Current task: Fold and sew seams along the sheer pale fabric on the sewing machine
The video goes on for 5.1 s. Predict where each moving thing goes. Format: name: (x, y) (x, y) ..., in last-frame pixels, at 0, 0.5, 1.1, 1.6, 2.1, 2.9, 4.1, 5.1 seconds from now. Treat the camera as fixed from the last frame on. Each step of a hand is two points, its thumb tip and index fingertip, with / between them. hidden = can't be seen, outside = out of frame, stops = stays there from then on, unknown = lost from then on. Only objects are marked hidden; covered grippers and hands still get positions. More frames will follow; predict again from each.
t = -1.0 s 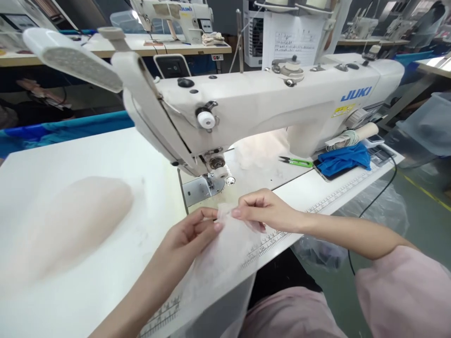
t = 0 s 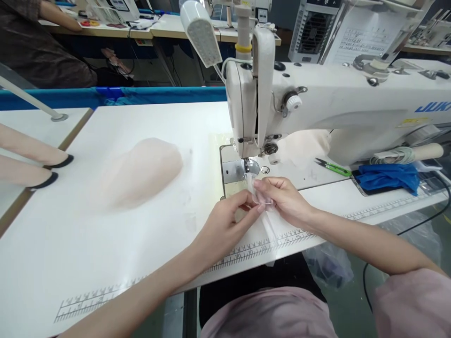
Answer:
sheer pale fabric piece: (268, 225) (266, 231) (257, 228) (251, 222) (256, 209) stops
left hand: (264, 203)/(263, 213) (258, 203)/(245, 206) (248, 188)/(235, 206) (256, 192)/(244, 201) (245, 190)/(240, 192) (245, 192)/(246, 191) stops
right hand: (254, 180)/(269, 201) (252, 204)/(263, 211) (259, 209)/(284, 210) (253, 199)/(252, 196) (269, 187)/(255, 177) (257, 192)/(254, 190) stops

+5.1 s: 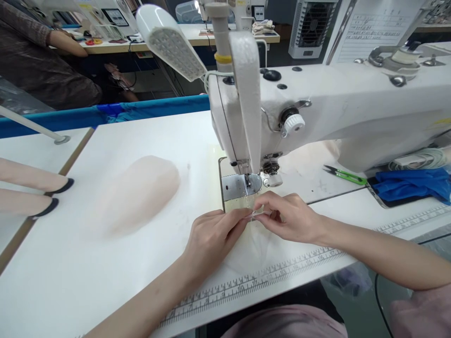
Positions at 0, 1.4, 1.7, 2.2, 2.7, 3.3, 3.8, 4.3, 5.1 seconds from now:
sheer pale fabric piece: (258, 239) (255, 241) (257, 241) (257, 246) (256, 250) (261, 223) (259, 222) (259, 216) (259, 211)
left hand: (246, 216)/(249, 216) (246, 217)/(250, 218) (248, 216)/(250, 218) (251, 219)/(252, 213) (256, 230)/(255, 238) (253, 221)/(256, 214) (253, 216)/(256, 203) (253, 214)/(257, 196) (255, 212)/(255, 193)
right hand: (261, 215)/(255, 211) (259, 217)/(254, 210) (259, 218)/(253, 214) (265, 219)/(257, 223) (263, 226)/(261, 230) (256, 196)/(253, 197) (265, 202)/(250, 193) (267, 196)/(260, 192) (267, 193)/(261, 189)

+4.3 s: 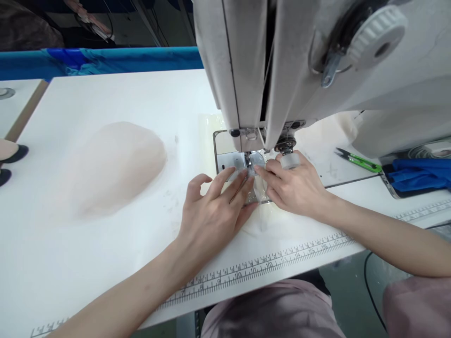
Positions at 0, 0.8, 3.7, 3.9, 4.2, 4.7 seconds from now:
sheer pale fabric piece: (259, 202) (260, 195) (260, 188) (262, 195) (257, 206) (265, 208)
right hand: (270, 180)/(261, 175) (270, 176)/(263, 171) (273, 182)/(273, 189) (272, 188)/(267, 194) (264, 234)/(267, 210) (284, 202)/(283, 214)

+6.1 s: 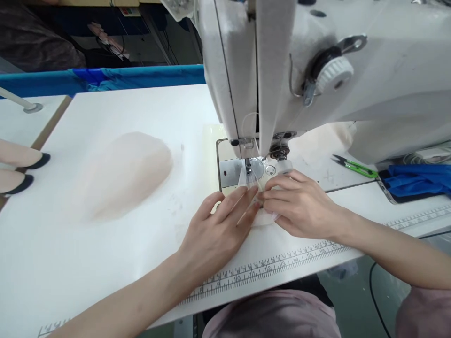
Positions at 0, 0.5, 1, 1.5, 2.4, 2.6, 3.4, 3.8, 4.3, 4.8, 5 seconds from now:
sheer pale fabric piece: (259, 205) (256, 196) (253, 182) (252, 177) (255, 186) (254, 185) (250, 177) (249, 175) (248, 173) stops
left hand: (246, 214)/(259, 204) (244, 209)/(256, 198) (243, 190)/(255, 180) (244, 181)/(248, 181) (244, 200)/(255, 190) (245, 197)/(255, 188) (244, 189)/(251, 182) (244, 187)/(250, 180) (243, 184)/(251, 177) stops
right hand: (274, 206)/(268, 210) (273, 198)/(262, 202) (271, 179)/(258, 183) (263, 173)/(258, 176) (266, 186)/(257, 191) (264, 185)/(257, 190) (263, 183)/(254, 184) (263, 180)/(255, 182) (262, 178)/(258, 181) stops

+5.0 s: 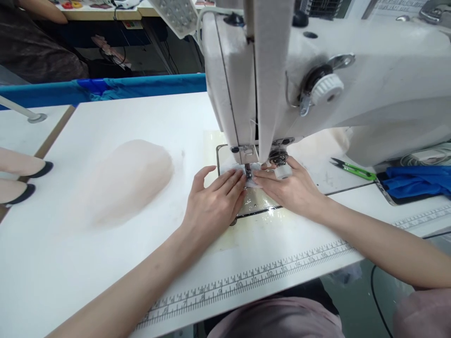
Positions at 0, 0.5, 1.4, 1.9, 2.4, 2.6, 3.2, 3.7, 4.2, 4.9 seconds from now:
sheer pale fabric piece: (249, 176) (245, 181) (255, 192) (255, 194) (253, 196) (253, 197) (253, 196) (252, 193) (251, 190) (250, 188)
left hand: (243, 190)/(253, 179) (241, 192)/(237, 198) (255, 207)/(255, 187) (259, 208)/(255, 186) (262, 220)/(255, 187) (250, 214)/(253, 198) (247, 214)/(253, 198) (245, 209)/(252, 192) (243, 207)/(253, 194) (250, 206)/(251, 188)
right hand: (263, 181)/(259, 184) (275, 181)/(258, 188) (262, 185)/(260, 184) (261, 187)/(260, 183) (263, 187)/(256, 183) (262, 201)/(258, 195) (264, 203)/(260, 207) (263, 198)/(257, 201) (265, 196)/(254, 198) (259, 197)/(253, 192)

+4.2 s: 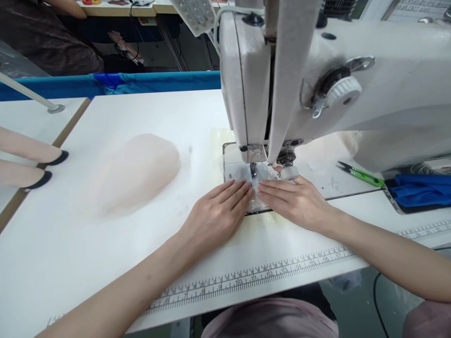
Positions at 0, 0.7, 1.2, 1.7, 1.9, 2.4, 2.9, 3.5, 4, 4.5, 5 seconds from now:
sheer pale fabric piece: (255, 189) (254, 187) (254, 185) (253, 181) (255, 179) (250, 225) (259, 226) (261, 230) (265, 236) (267, 239) (262, 235)
left hand: (247, 205)/(257, 193) (253, 205)/(255, 187) (254, 203)/(253, 183) (254, 193)/(250, 171) (252, 193)/(249, 171) (251, 216)/(242, 212) (238, 202)/(234, 206) (241, 206)/(238, 209) (248, 203)/(249, 204) (260, 217)/(251, 207) (251, 207)/(249, 211)
right hand: (269, 196)/(258, 197) (263, 196)/(257, 191) (263, 193)/(259, 185) (263, 189)/(263, 181) (266, 186)/(269, 183) (264, 213)/(254, 219) (291, 185)/(274, 193) (275, 207)/(253, 186) (272, 207)/(255, 191) (255, 212)/(262, 217) (266, 208)/(260, 207)

